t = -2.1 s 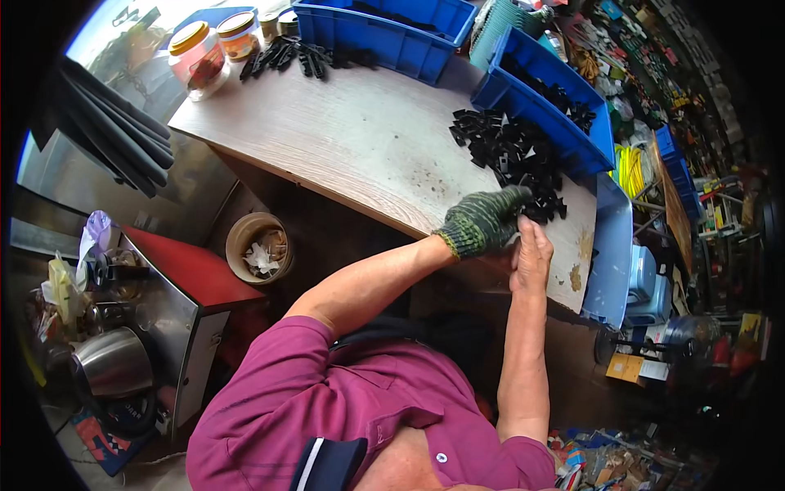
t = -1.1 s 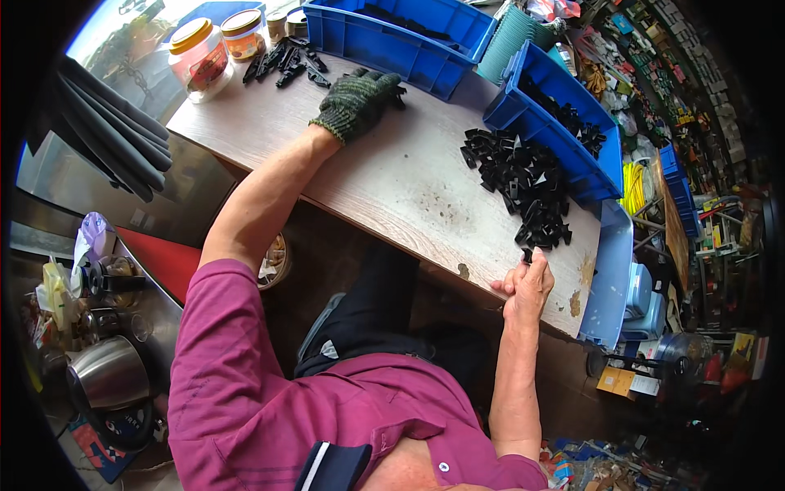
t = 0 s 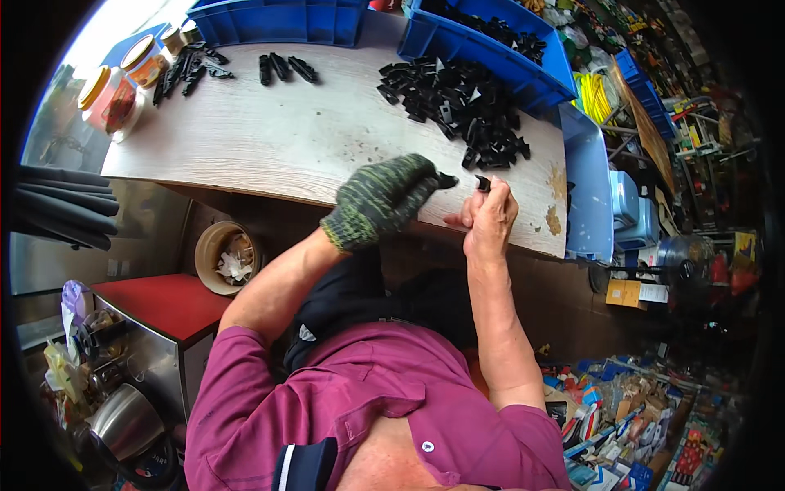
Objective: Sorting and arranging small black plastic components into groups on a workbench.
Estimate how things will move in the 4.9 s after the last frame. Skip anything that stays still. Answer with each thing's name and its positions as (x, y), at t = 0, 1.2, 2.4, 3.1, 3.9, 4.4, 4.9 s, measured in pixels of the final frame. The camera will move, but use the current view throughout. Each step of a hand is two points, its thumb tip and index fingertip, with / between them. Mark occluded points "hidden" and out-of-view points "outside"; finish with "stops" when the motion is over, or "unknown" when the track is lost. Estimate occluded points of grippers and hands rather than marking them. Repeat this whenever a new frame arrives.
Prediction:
long black plastic piece: (444, 180) (477, 188) (545, 203) stops
long black plastic piece: (280, 66) (280, 66) (280, 66) (280, 65) (370, 117) (442, 170) (448, 173)
long black plastic piece: (303, 70) (303, 70) (303, 70) (323, 82) (353, 102) (338, 103) (338, 103)
small black plastic clip: (483, 184) (492, 190) (550, 194) stops
small black plastic clip: hidden hidden (447, 154) (463, 164) (464, 163) (466, 166) (460, 169)
left hand: (428, 183)/(429, 168) (449, 149)/(441, 136) (441, 134)/(445, 142) (319, 86)/(322, 72) (356, 104)/(345, 99) (433, 170)/(432, 155) (441, 165)/(441, 156)
right hand: (498, 177)/(481, 189) (503, 179)/(496, 199) (458, 154)/(449, 156) (477, 155)/(465, 177) (477, 156)/(464, 176) (481, 160)/(467, 176) (473, 166)/(462, 180)

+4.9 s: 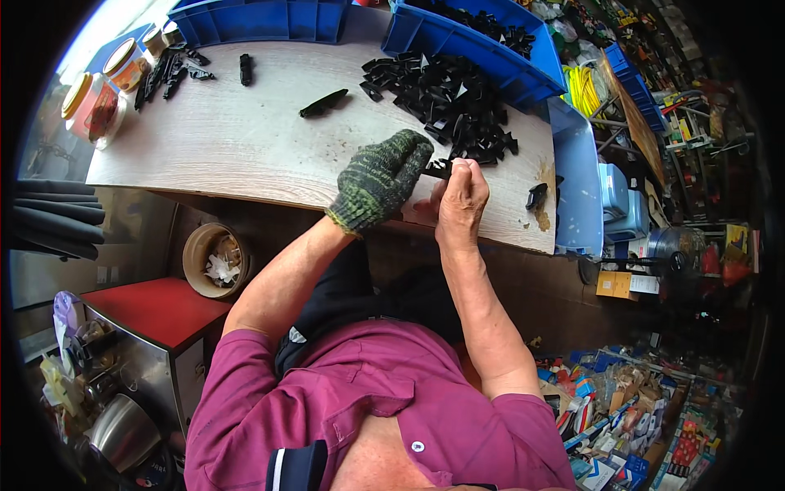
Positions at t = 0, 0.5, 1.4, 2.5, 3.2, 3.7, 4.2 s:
long black plastic piece: (433, 171) (481, 174) (553, 185) stops
long black plastic piece: (324, 103) (324, 103) (324, 103) hidden (339, 117) (461, 188) (471, 190)
small black plastic clip: (445, 167) (492, 172) (562, 184) stops
left hand: (426, 163)/(426, 153) (440, 179)/(443, 153) (401, 118)/(403, 113) (339, 105)/(328, 93) (340, 120)/(336, 108) (447, 180)/(448, 173) (451, 191)/(457, 168)
right hand: (459, 162)/(448, 177) (464, 163)/(458, 182) (582, 184)/(568, 192) (476, 163)/(467, 183) (473, 164)/(465, 185) (486, 172)/(473, 187) (483, 178)/(478, 199)

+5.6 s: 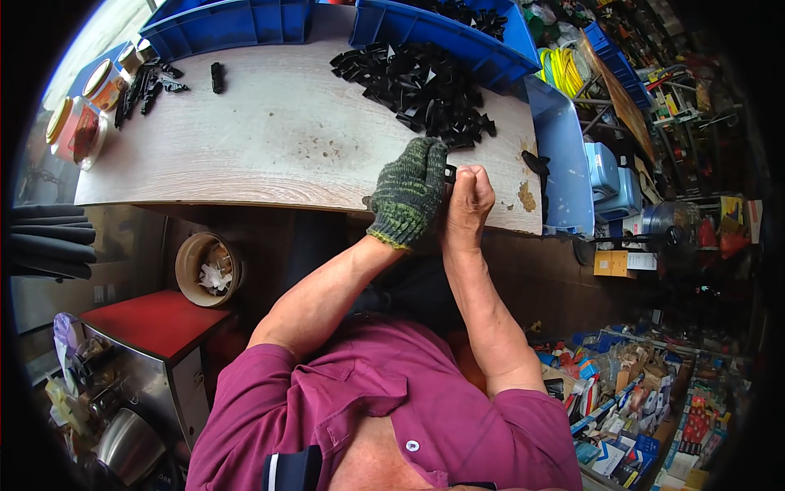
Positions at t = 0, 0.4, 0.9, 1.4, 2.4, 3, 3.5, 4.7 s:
long black plastic piece: (446, 176) (465, 171) (533, 164) (535, 165) (535, 165) (535, 165) (535, 165) hidden
long black plastic piece: (217, 77) (217, 77) (217, 77) (217, 77) hidden (259, 95) (414, 173) (531, 160)
small black plastic clip: (450, 173) (478, 172) (549, 175) (544, 163) (544, 163) (544, 163) (544, 163) hidden
small black plastic clip: hidden hidden hidden (455, 150) (451, 163) (456, 162) (459, 166) (536, 167)
left hand: (433, 178)/(435, 144) (423, 150)/(421, 136) (421, 142)/(426, 128) (455, 162)/(452, 128) (265, 102)/(273, 77) (256, 98)/(251, 88) (401, 172)/(404, 161) (429, 180)/(428, 160)
right hand: (465, 166)/(461, 188) (491, 165)/(482, 181) (572, 169)/(560, 183) (463, 153)/(453, 161) (464, 152)/(453, 179) (469, 153)/(454, 182) (472, 158)/(454, 178) (540, 153)/(535, 159)

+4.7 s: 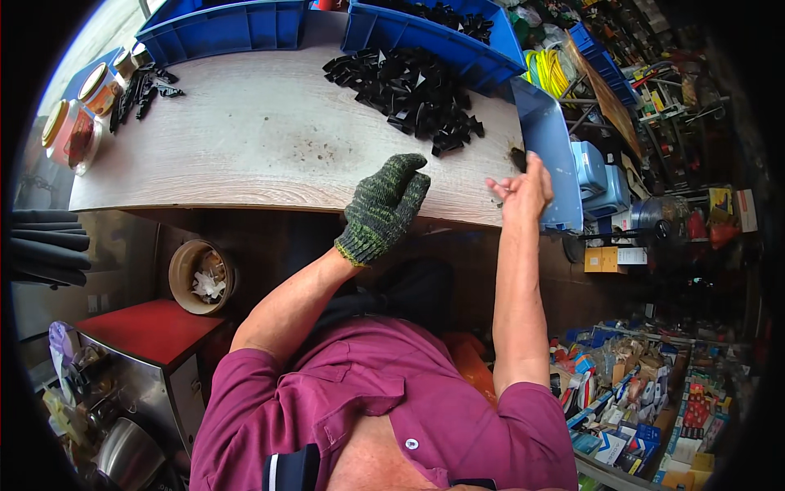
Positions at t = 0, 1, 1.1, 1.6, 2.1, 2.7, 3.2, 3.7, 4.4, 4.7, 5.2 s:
long black plastic piece: (169, 91) (169, 91) (169, 91) (169, 91) (169, 91) (169, 91) (213, 68) (233, 64) (382, 147) (408, 163) (474, 160)
small black plastic clip: hidden (455, 153) (449, 156) hidden hidden (429, 155) (428, 155) (426, 155) (431, 155) (426, 159) (480, 163)
left hand: (421, 181)/(419, 161) (425, 160)/(423, 147) (432, 153)/(430, 143) (443, 155)/(436, 163) (429, 150)/(428, 139) (330, 113)/(320, 96) (234, 100)/(232, 91) (240, 57)/(224, 73) (378, 156)/(379, 146) (393, 162)/(394, 151) (418, 161)/(420, 147)
right hand: (527, 152)/(522, 158) (468, 147)/(467, 155) (460, 150)/(459, 157) (448, 146)/(447, 150) (431, 151)/(430, 141) (436, 148)/(431, 162) (436, 148)/(432, 168) (439, 144)/(433, 168) (444, 148)/(434, 162) (440, 148)/(430, 167) (440, 153)/(434, 170)

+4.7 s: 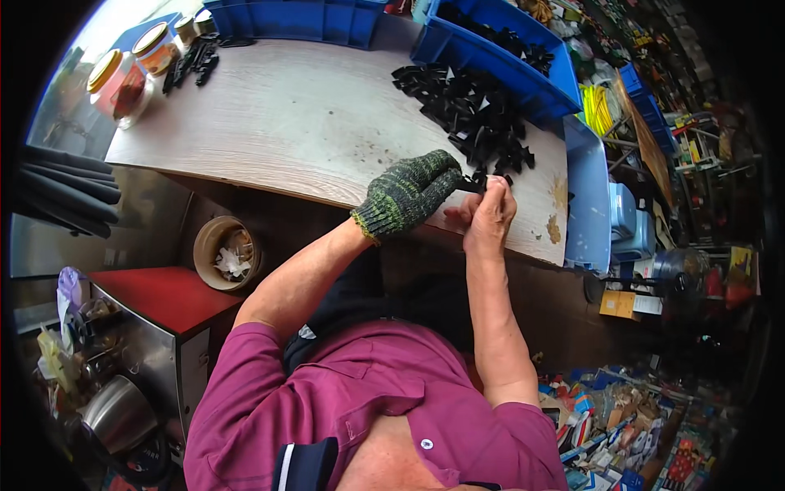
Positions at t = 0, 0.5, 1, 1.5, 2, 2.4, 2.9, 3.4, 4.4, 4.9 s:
long black plastic piece: (467, 184) (526, 192) (567, 199) hidden hidden hidden hidden hidden hidden hidden
long black plastic piece: hidden hidden hidden hidden (202, 73) (202, 73) (231, 74) (260, 77) (466, 190) (479, 192)
small black plastic clip: (480, 182) (528, 195) (564, 206) hidden hidden hidden hidden hidden hidden hidden
small black plastic clip: hidden hidden (503, 183) (499, 180) (484, 198) (472, 191) (456, 181) (457, 183) (477, 187) (485, 191)
left hand: (450, 180)/(451, 169) (473, 183)/(477, 170) (475, 187)/(472, 166) (476, 192)/(476, 173) (486, 194)/(487, 173) (470, 162)/(470, 168) (234, 58)/(216, 54) (256, 74)/(246, 74) (456, 182)/(456, 168) (472, 194)/(473, 167)
right hand: (495, 174)/(482, 191) (495, 180)/(486, 194) (582, 195)/(571, 200) (508, 178)/(506, 188) (500, 182)/(491, 197) (481, 172)/(472, 179) (480, 168)/(470, 187) (481, 171)/(470, 188) (485, 179)/(474, 192) (493, 186)/(485, 202)

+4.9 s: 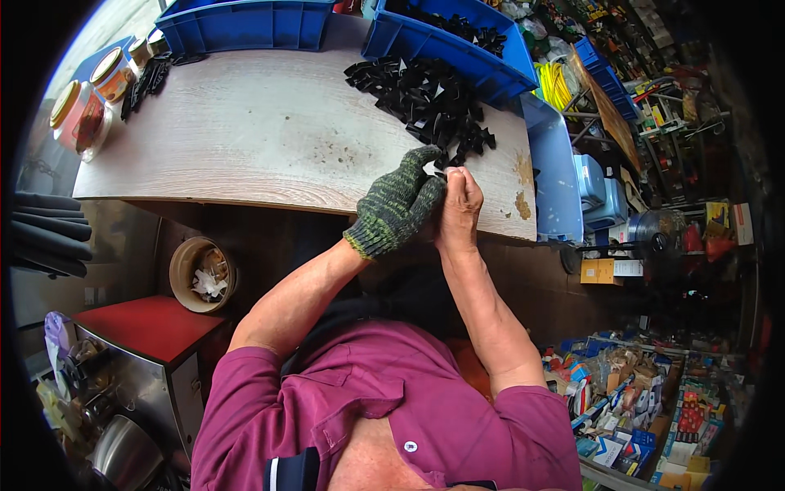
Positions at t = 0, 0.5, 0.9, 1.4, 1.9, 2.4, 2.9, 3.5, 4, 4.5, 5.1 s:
long black plastic piece: (439, 176) (541, 173) hidden hidden hidden hidden hidden hidden hidden hidden hidden
long black plastic piece: hidden hidden hidden hidden hidden hidden hidden (234, 67) (262, 64) (394, 165) hidden
bunch of long black plastic pieces: (146, 82) (146, 82) (146, 82) (146, 82) (146, 82) (146, 82) (140, 85) (167, 109) (178, 109) stops
small black plastic clip: (444, 173) (544, 181) hidden hidden hidden hidden hidden hidden hidden hidden hidden
small black plastic clip: hidden (453, 160) (447, 161) (425, 159) (398, 158) (363, 158) (363, 152) (363, 148) (377, 143) (394, 141) hidden
left hand: (433, 180)/(431, 153) (428, 181)/(428, 159) (426, 182)/(427, 162) (438, 171)/(442, 147) (416, 142)/(413, 136) (373, 129)/(368, 127) (191, 54)/(169, 48) (220, 94)/(216, 81) (252, 68)/(245, 59) (375, 171)/(373, 154) (409, 158)/(403, 139)
right hand: (453, 169)/(448, 186) (521, 159)/(511, 175) (454, 150)/(458, 166) (450, 156)/(447, 177) (427, 144)/(417, 150) (403, 142)/(398, 161) (403, 144)/(403, 164) (404, 143)/(404, 165) (416, 141)/(402, 156) (430, 140)/(411, 156) (427, 145)/(423, 164)

